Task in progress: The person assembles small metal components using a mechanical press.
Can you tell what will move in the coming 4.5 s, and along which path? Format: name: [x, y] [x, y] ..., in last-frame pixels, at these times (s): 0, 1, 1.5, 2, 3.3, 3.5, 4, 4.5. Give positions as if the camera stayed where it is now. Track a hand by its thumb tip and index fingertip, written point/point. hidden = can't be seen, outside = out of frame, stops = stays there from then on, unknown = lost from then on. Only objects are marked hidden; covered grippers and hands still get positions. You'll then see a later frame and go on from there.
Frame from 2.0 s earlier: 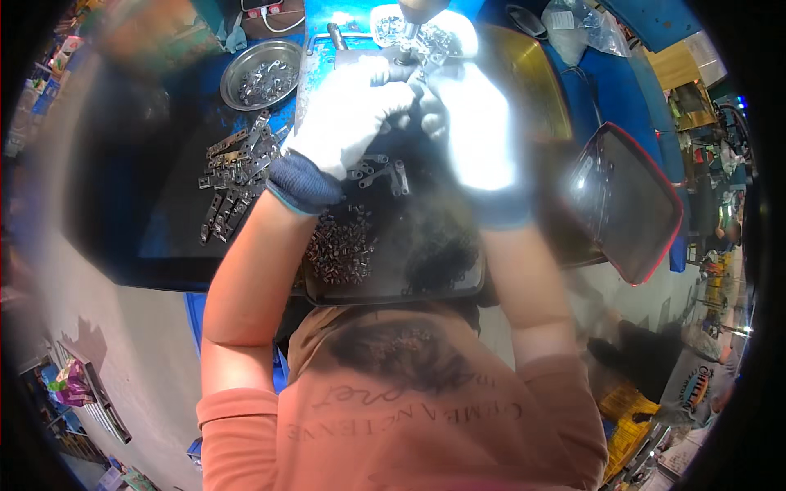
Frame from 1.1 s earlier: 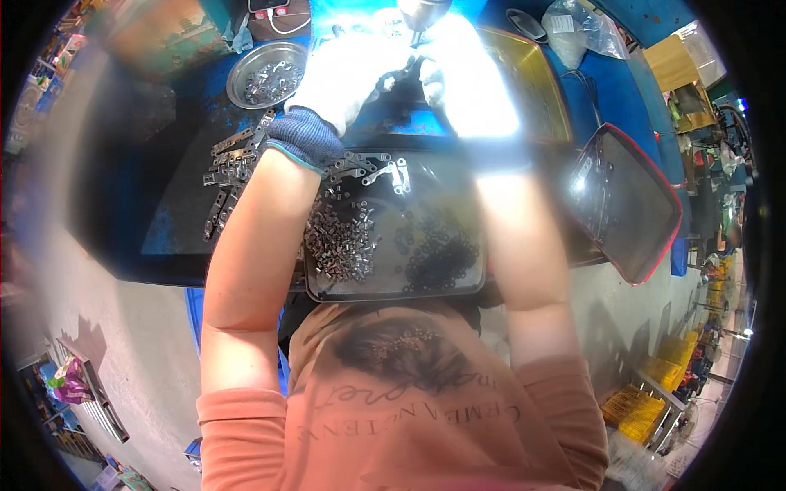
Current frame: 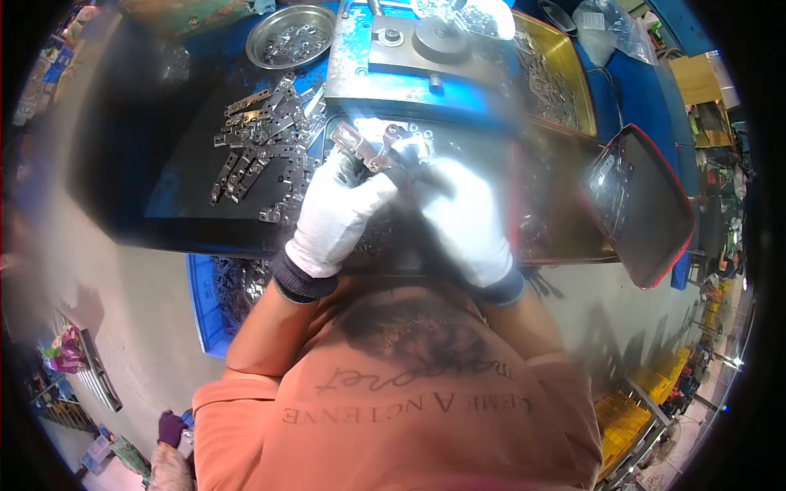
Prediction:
metal hinge assembly: [366, 150] [345, 135] [419, 141] [458, 160] [388, 141] [398, 120] [411, 112] [439, 6]
left hand: [396, 176]/[394, 150] [381, 160]/[383, 148] [425, 163]/[432, 154] [456, 195]/[465, 173] [421, 166]/[426, 136] [426, 146]/[430, 124] [430, 139]/[434, 123] [440, 6]/[436, 8]
right hand: [417, 198]/[412, 178] [435, 191]/[427, 156] [442, 176]/[451, 170] [458, 206]/[470, 182] [554, 90]/[552, 79] [549, 100]/[540, 94] [489, 109]/[473, 106] [496, 7]/[488, 5]

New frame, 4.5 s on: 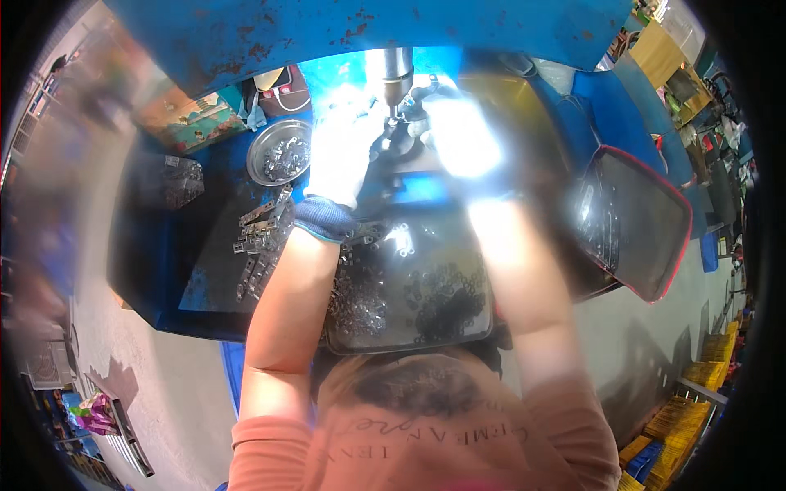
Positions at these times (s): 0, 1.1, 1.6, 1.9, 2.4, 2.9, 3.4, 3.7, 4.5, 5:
metal hinge assembly: [383, 110] [395, 111] [340, 221] [376, 233] [390, 242] [402, 238] [397, 241] [397, 239] [410, 244] [401, 266]
left hand: [383, 112]/[383, 111] [361, 110]/[368, 117] [328, 226]/[332, 213] [365, 251]/[360, 223] [385, 266]/[373, 233] [403, 269]/[396, 244] [400, 266]/[393, 240] [403, 267]/[392, 228] [410, 269]/[409, 242] [417, 280]/[410, 253]
right hand: [430, 94]/[424, 93] [466, 102]/[450, 100] [413, 287]/[412, 282] [416, 270]/[409, 267] [418, 274]/[408, 268] [427, 258]/[413, 240] [416, 253]/[407, 239] [424, 243]/[413, 239] [433, 253]/[425, 244] [434, 285]/[424, 279]

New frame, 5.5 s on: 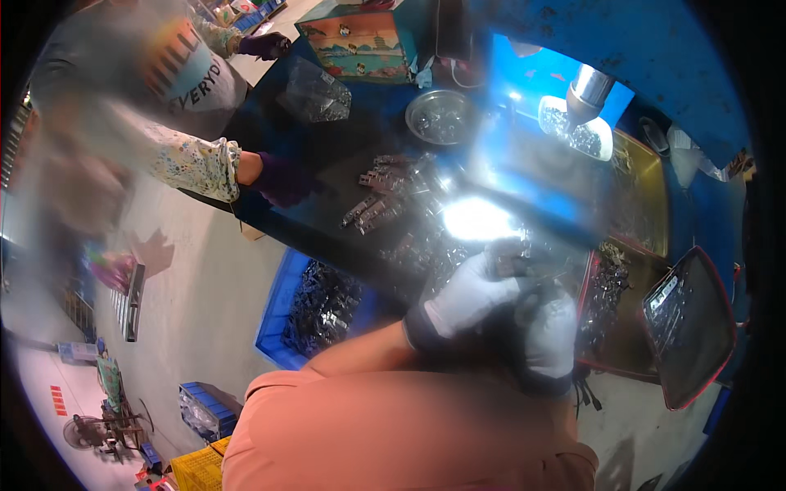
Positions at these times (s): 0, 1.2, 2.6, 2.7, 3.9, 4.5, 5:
metal hinge assembly: [521, 265] [401, 208] [396, 249] [403, 250] [499, 290] [385, 232] [513, 255]
left hand: [527, 282]/[533, 261] [410, 217]/[420, 217] [413, 266]/[416, 247] [415, 273]/[422, 251] [493, 311]/[501, 309] [380, 214]/[390, 216] [514, 277]/[521, 269]
right hand: [552, 277]/[528, 286] [544, 307]/[542, 319] [528, 229]/[524, 220] [535, 234]/[530, 222] [509, 324]/[519, 318] [540, 291]/[544, 274] [542, 275]/[538, 274]

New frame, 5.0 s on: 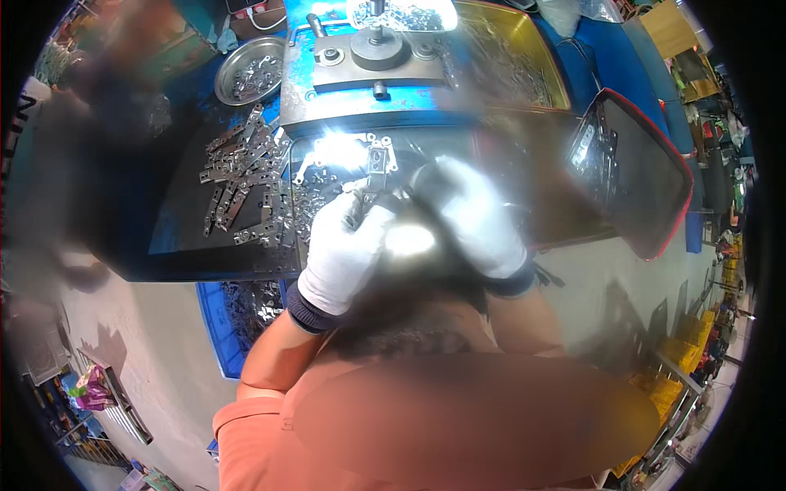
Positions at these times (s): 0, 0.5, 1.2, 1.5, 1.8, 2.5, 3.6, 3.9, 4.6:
metal hinge assembly: [377, 182] [390, 198] [348, 198] [357, 192] [368, 179] [366, 189] [403, 186] stops
left hand: [388, 206]/[395, 192] [403, 218]/[406, 209] [356, 215]/[367, 202] [369, 204]/[378, 189] [384, 204]/[394, 187] [374, 207]/[381, 193] [416, 206]/[417, 195] [414, 208]/[416, 200] [423, 213]/[419, 198]
right hand: [421, 190]/[417, 190] [424, 209]/[426, 196] [425, 186]/[423, 165] [402, 230]/[403, 218] [409, 242]/[413, 230] [530, 200]/[537, 187] [467, 212]/[462, 203] [441, 212]/[443, 202] [425, 217]/[435, 204]

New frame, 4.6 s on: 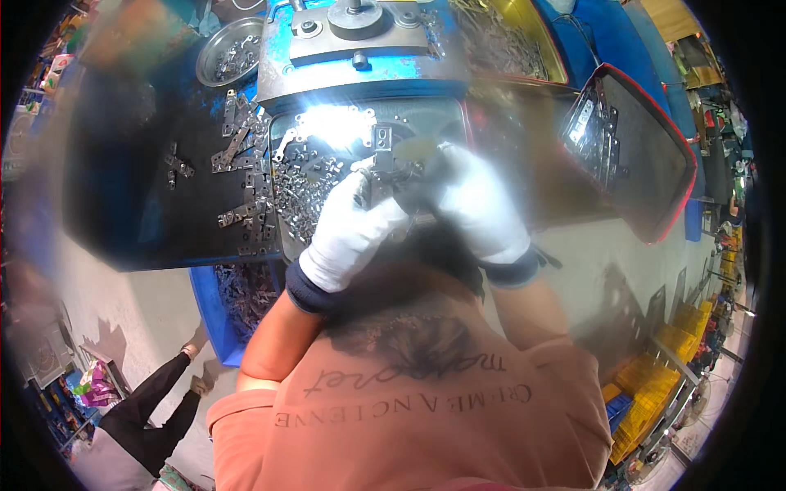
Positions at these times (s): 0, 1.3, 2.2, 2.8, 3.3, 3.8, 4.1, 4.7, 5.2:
metal hinge assembly: [384, 162] [342, 9] outside outside [310, 70] [262, 146] [273, 142] [306, 144] [305, 150]
left hand: [405, 187]/[403, 172] [329, 7]/[344, 4] [322, 4]/outside outside/[343, 2] [336, 94]/[344, 73] [298, 166]/[303, 141] [316, 167]/[323, 138] [340, 185]/[358, 163] [337, 184]/[347, 170]
right hand: [408, 191]/[420, 179] [405, 1]/[385, 4] [391, 3]/[376, 4] outside [378, 83]/[361, 51] [358, 166]/[347, 153] [364, 159]/[355, 149] [385, 182]/[368, 185] [421, 169]/[418, 150]

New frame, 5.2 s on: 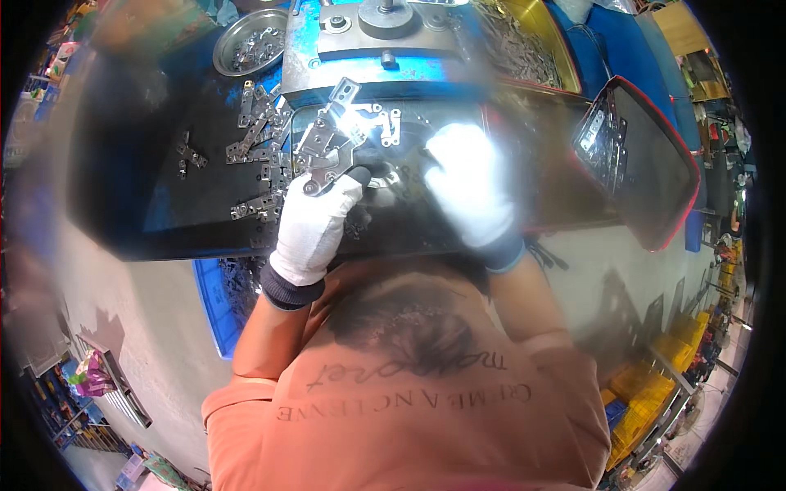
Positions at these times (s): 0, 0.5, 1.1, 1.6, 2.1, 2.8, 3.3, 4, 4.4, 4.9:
metal hinge assembly: [329, 145] [335, 137] [358, 135] [342, 122] [345, 113] outside outside [259, 29] [290, 116] [319, 125]
left hand: [360, 181]/[370, 167] [374, 169]/[389, 156] [386, 175]/[404, 171] [370, 140]/[381, 122] [376, 139]/[388, 127] outside [361, 5]/outside [293, 41]/[304, 29] [322, 139]/[336, 119] [341, 139]/[358, 124]
right hand: [442, 170]/[440, 152] [424, 181]/[421, 160] [431, 181]/[433, 171] [480, 111]/[483, 92] [442, 166]/[442, 152] [397, 3]/[383, 6] [399, 7]/[386, 8] [399, 127]/[390, 112] [389, 150]/[381, 134] [400, 143]/[397, 130]

